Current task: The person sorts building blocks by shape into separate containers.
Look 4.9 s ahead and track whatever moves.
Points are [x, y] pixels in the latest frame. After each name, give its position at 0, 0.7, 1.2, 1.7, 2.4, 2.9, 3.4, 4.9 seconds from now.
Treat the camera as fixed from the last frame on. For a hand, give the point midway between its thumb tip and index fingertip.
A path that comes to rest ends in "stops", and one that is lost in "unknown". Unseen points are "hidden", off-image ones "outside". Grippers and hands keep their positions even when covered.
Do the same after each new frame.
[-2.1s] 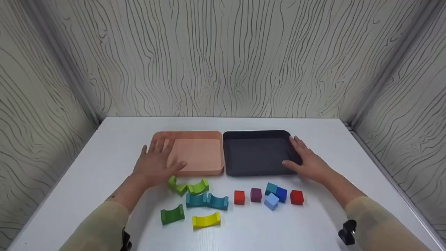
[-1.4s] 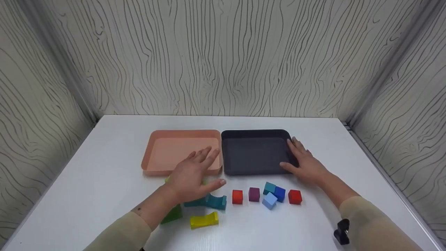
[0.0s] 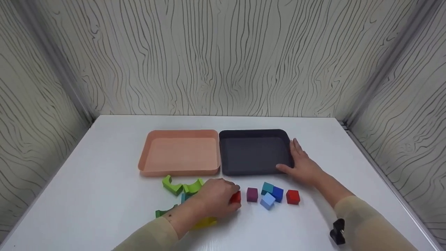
orange-red cube: [236, 197] [237, 197] [237, 196] [237, 197] [237, 190] [240, 167] [246, 140] [268, 140]
left hand: [245, 207] [245, 206] [244, 206] [244, 207] [245, 200] [250, 175] [254, 147] [275, 147]

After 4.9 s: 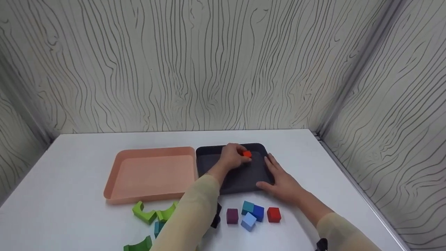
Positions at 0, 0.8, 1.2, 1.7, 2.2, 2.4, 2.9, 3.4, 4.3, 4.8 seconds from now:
left hand: [253, 161] [252, 159] [252, 159] [250, 157] [251, 168] [247, 174] [242, 192] [240, 207] [240, 217] [240, 219]

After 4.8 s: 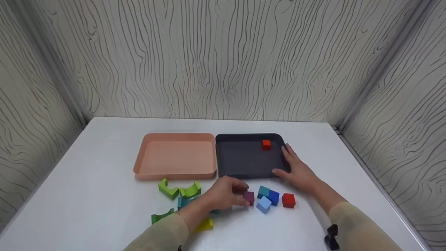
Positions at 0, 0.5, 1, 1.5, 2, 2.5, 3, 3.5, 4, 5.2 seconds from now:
purple cube: [249, 198] [249, 199] [249, 198] [249, 198] [250, 196] [255, 186] [260, 170] [260, 149] [262, 131] [257, 138]
left hand: [255, 202] [255, 203] [255, 204] [255, 204] [257, 202] [261, 192] [266, 177] [266, 156] [267, 137] [262, 144]

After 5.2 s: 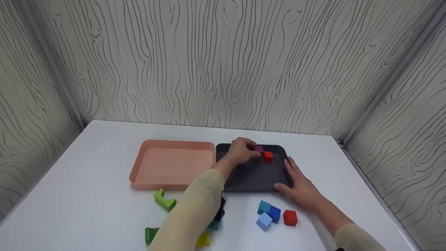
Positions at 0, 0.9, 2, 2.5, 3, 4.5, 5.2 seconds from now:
left hand: [264, 155] [263, 160] [259, 153] [259, 158] [263, 171] [272, 224] [272, 227]

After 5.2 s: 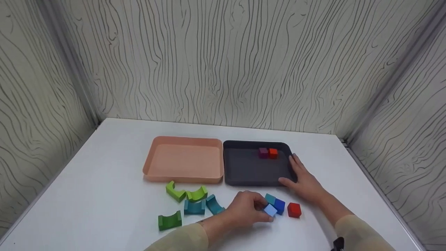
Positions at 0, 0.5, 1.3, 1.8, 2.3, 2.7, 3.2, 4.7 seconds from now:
light blue cube: [270, 211] [270, 211] [271, 211] [270, 211] [270, 211] [270, 211] [270, 211] [259, 177]
left hand: [277, 219] [277, 219] [277, 218] [277, 218] [277, 219] [276, 218] [276, 217] [264, 183]

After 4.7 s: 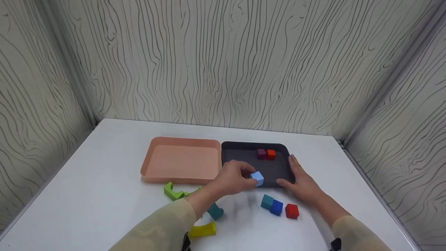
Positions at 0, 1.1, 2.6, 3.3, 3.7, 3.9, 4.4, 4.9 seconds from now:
light blue cube: [257, 178] [251, 149] [252, 153] stops
left hand: [263, 184] [256, 154] [255, 157] [256, 155] [257, 149] [260, 149] [268, 165] [268, 187]

